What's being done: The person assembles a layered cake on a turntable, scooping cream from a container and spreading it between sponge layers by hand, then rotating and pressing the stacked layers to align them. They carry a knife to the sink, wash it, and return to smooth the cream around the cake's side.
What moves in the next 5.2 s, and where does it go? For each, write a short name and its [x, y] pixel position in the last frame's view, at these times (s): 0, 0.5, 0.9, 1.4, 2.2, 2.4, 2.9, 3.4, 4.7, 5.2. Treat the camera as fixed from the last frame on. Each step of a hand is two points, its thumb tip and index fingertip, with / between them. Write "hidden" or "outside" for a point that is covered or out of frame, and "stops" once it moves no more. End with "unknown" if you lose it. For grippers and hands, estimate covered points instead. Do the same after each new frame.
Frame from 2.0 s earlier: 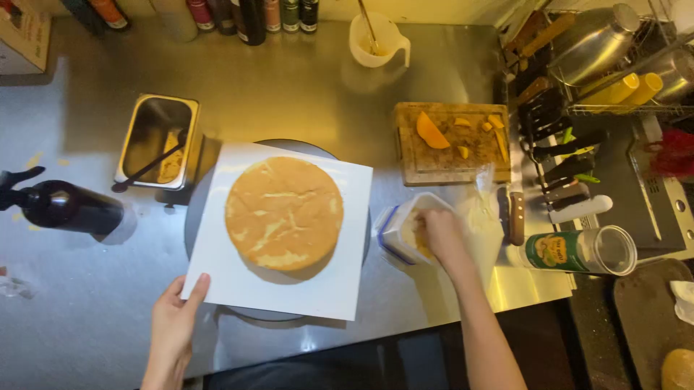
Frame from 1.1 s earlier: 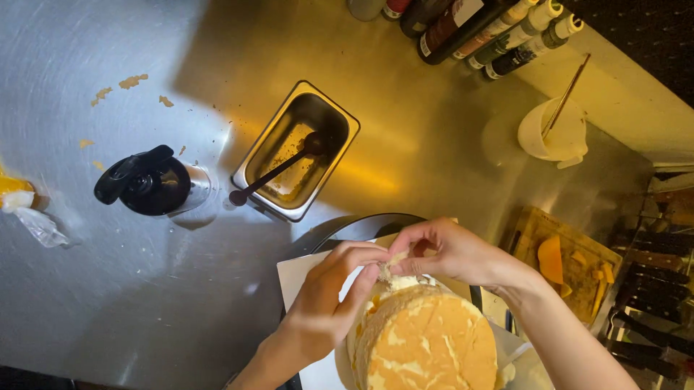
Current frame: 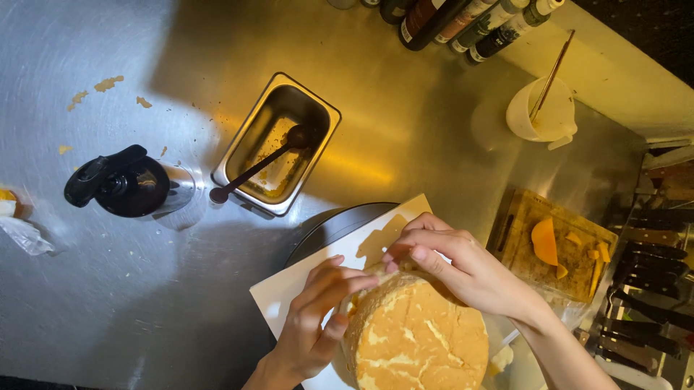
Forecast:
round layered sponge cake: [418, 336] [426, 331] [433, 315] [446, 322] [417, 329] [418, 328] [403, 325] [407, 332] [398, 325] [397, 320]
white square cake board: [382, 320] [390, 319] [417, 321] [429, 329] [381, 321] [375, 319] [358, 316] [374, 315] [395, 333] [392, 326]
dark round turntable: [374, 303] [383, 310] [417, 311] [428, 324] [372, 305] [367, 307] [351, 301] [361, 307] [400, 318] [396, 309]
small sponge scrap: hidden hidden hidden hidden [432, 256] [364, 268] [365, 265] [361, 274] hidden hidden
left hand: [343, 317]/[371, 275] [359, 343]/[373, 261] [366, 341]/[351, 242] [364, 341]/[352, 261] [323, 354]/[321, 274] [333, 322]/[336, 265] [324, 336]/[354, 281] [320, 347]/[346, 264] [324, 356]/[321, 243] [328, 358]/[324, 244]
right hand: [409, 252]/[392, 264] [675, 311]/[588, 276] [523, 324]/[527, 314] [513, 316]/[519, 308] [450, 248]/[437, 238] [367, 267]/[356, 265] [376, 267]/[369, 258] [369, 270]/[364, 266] [509, 336]/[514, 316] [532, 326]/[531, 318]

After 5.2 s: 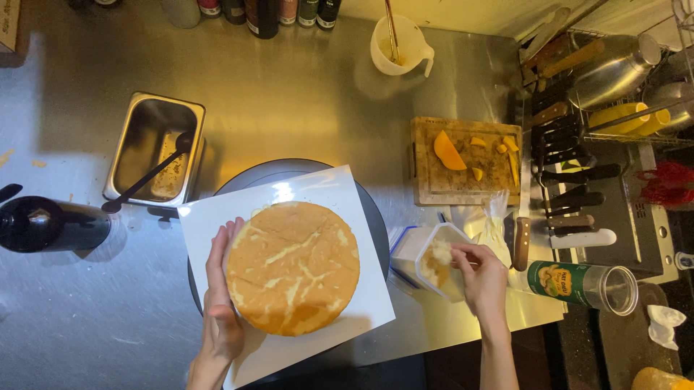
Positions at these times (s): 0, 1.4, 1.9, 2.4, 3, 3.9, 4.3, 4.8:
round layered sponge cake: [292, 269] [289, 278] [290, 275] [285, 273] [281, 277] [291, 268] [290, 262] [298, 292]
white square cake board: [288, 275] [267, 275] [264, 271] [261, 267] [254, 273] [282, 274] [274, 259] [273, 286]
dark round turntable: [287, 259] [261, 266] [259, 261] [255, 257] [253, 261] [286, 263] [276, 243] [267, 270]
small sponge scrap: [442, 252] [261, 223] [260, 231] [257, 231] hidden hidden hidden hidden
small sponge scrap: hidden hidden hidden hidden hidden [446, 254] [461, 232] [256, 241]
left hand: [212, 313]/[215, 227] [195, 283]/[224, 229] [213, 258]/[259, 226] [195, 280]/[257, 234] [215, 287]/[255, 237] [202, 309]/[206, 237] [195, 299]/[202, 234] [199, 242]/[250, 219]
right hand: [455, 251]/[454, 245] [272, 206]/[267, 211] [282, 223]/[282, 231] [292, 208]/[282, 224] [418, 189]/[390, 191] [455, 257]/[454, 245] [479, 231]/[475, 223] [269, 230]/[268, 230]

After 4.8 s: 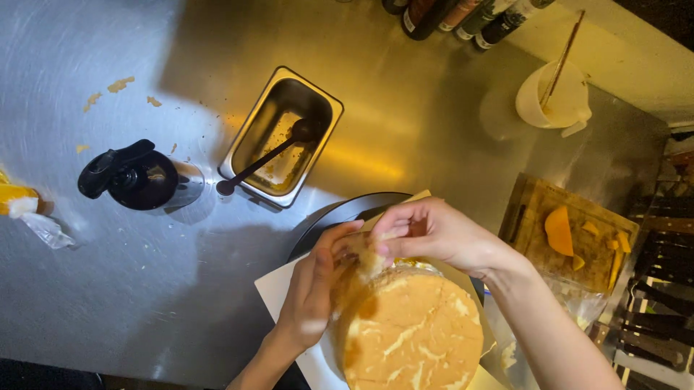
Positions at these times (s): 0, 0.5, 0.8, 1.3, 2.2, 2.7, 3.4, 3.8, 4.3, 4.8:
round layered sponge cake: [410, 329] [406, 322] [405, 320] [405, 319] [403, 317] [400, 307] [396, 301] [397, 288] [387, 290] [381, 299]
white square cake board: [382, 314] [376, 306] [377, 303] [376, 301] [380, 299] [380, 294] [394, 295] [405, 291] [397, 288] [378, 286]
dark round turntable: [377, 294] [374, 288] [375, 286] [374, 286] [379, 280] [379, 277] [387, 283] [398, 279] [391, 269] [371, 264]
small sponge scrap: [367, 256] [380, 258] [375, 258] [383, 254] hidden hidden hidden hidden hidden hidden
small sponge scrap: hidden hidden hidden hidden hidden hidden hidden hidden [527, 284] [561, 287]
left hand: [319, 250]/[358, 226] [340, 306]/[365, 255] [332, 322]/[348, 242] [327, 337]/[363, 264] [339, 346]/[362, 247] [329, 350]/[341, 249] [331, 350]/[334, 248] [335, 351]/[325, 253] [324, 355]/[313, 260] [301, 306]/[289, 257]
right hand: [383, 247]/[377, 245] [387, 256]/[384, 254] [389, 254]/[388, 252] [399, 247]/[391, 250] [474, 291]/[421, 241] [486, 295]/[432, 232] [539, 265]/[544, 260] [506, 288]/[513, 286] [535, 292]/[535, 285] [591, 296]/[585, 285]

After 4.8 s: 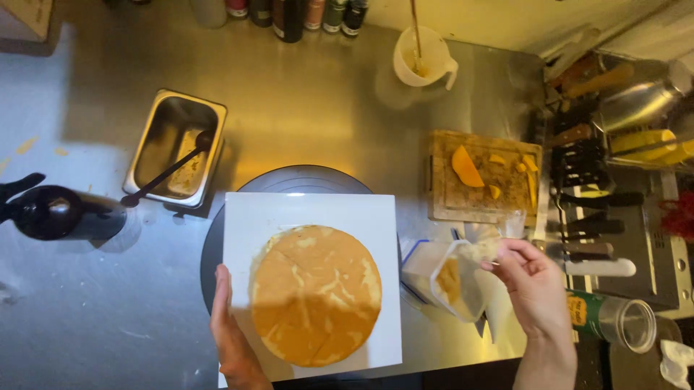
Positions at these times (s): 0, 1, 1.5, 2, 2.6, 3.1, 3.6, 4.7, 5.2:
round layered sponge cake: [316, 296] [313, 322] [310, 319] [318, 322] [319, 313] [318, 301] [328, 305] [336, 321] [332, 326]
white square cake board: [311, 284] [288, 311] [288, 311] [301, 306] [315, 293] [319, 287] [317, 290] [308, 307] [309, 310]
dark round turntable: [300, 265] [281, 290] [278, 292] [291, 288] [302, 278] [308, 276] [303, 280] [294, 290] [295, 299]
small sponge scrap: [481, 250] [278, 276] hidden hidden hidden hidden hidden hidden hidden
small sponge scrap: hidden hidden hidden hidden hidden hidden [469, 269] [290, 282] hidden
left hand: [226, 314]/[224, 277] [233, 348]/[275, 273] [225, 355]/[276, 272] [240, 362]/[293, 270] [221, 360]/[249, 258] [226, 359]/[235, 269] [251, 330]/[247, 286] [256, 336]/[300, 289] [277, 320]/[286, 278]
right hand: [505, 252]/[500, 244] [291, 272]/[291, 268] [370, 245]/[343, 240] [371, 283]/[335, 257] [490, 259]/[464, 230] [442, 266]/[452, 274] [487, 270]/[488, 264] [297, 281]/[296, 288] [456, 257]/[422, 261]

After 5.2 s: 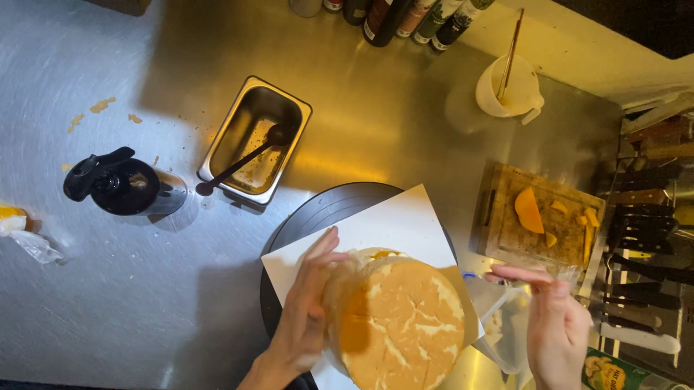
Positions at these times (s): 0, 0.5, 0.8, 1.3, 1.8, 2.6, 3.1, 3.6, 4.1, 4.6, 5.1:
round layered sponge cake: [397, 322] [409, 320] [409, 317] [413, 303] [406, 290] [431, 288] [424, 287] [408, 286] [447, 317] [443, 306] [443, 303]
white square cake board: [374, 298] [386, 299] [386, 296] [402, 283] [410, 281] [426, 290] [419, 280] [396, 266] [412, 289] [404, 277] [404, 274]
dark round turntable: [360, 283] [371, 283] [372, 279] [389, 268] [397, 268] [416, 282] [405, 277] [378, 260] [392, 278] [384, 268] [385, 266]
small sponge scrap: hidden hidden hidden hidden hidden hidden hidden [518, 290] [400, 259] [399, 257] [413, 246]
left hand: [345, 302]/[349, 257] [347, 266]/[367, 246] [366, 264]/[380, 247] [350, 313]/[374, 230] [352, 322]/[358, 229] [373, 312]/[375, 232] [359, 325]/[349, 250] [351, 336]/[332, 260] [364, 268]/[377, 240] [375, 290]/[386, 260] [379, 311]/[396, 253]
right hand: [546, 282]/[493, 275] [592, 313]/[543, 299] [555, 301]/[524, 293] [513, 316]/[491, 262] [491, 289]/[449, 229] [509, 353]/[502, 274] [511, 293]/[513, 288] [531, 298]/[529, 287] [415, 250]/[411, 247] [406, 257]/[403, 248] [426, 251]/[419, 247]

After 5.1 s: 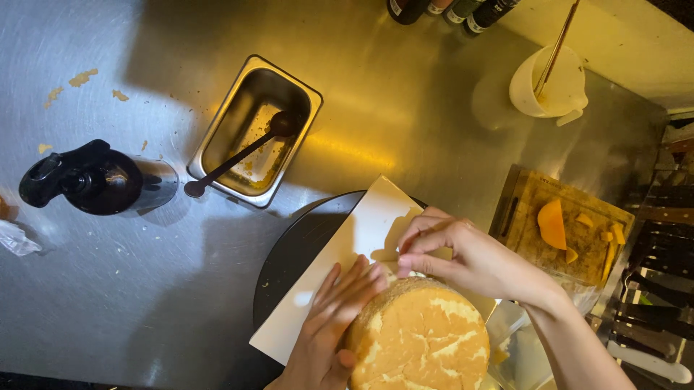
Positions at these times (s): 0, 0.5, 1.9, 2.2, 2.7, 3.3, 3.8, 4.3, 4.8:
round layered sponge cake: [419, 336] [416, 346] [368, 291] [367, 291] [412, 367] [401, 367] [400, 369] [401, 371] [395, 366]
white square cake board: [377, 303] [382, 314] [372, 271] [365, 266] [387, 339] [370, 339] [371, 343] [370, 341] [360, 341]
dark round turntable: [358, 295] [364, 303] [368, 266] [362, 261] [382, 320] [361, 321] [362, 321] [362, 322] [355, 324]
small sponge scrap: hidden hidden hidden [518, 300] [419, 278] [376, 293] [379, 304] [372, 312] hidden
left hand: [343, 353]/[372, 277] [350, 343]/[380, 258] [292, 340]/[294, 255] [287, 336]/[289, 258] [306, 339]/[334, 267] [342, 330]/[367, 290] [311, 363]/[365, 305] [326, 347]/[363, 312] [291, 378]/[340, 300]
right hand: [403, 275]/[398, 269] [509, 326]/[470, 281] [491, 293]/[498, 289] [523, 298]/[526, 294] [453, 282]/[445, 267] [386, 289]/[382, 286] [404, 290]/[388, 304] [395, 278]/[375, 306] [403, 282]/[377, 290]

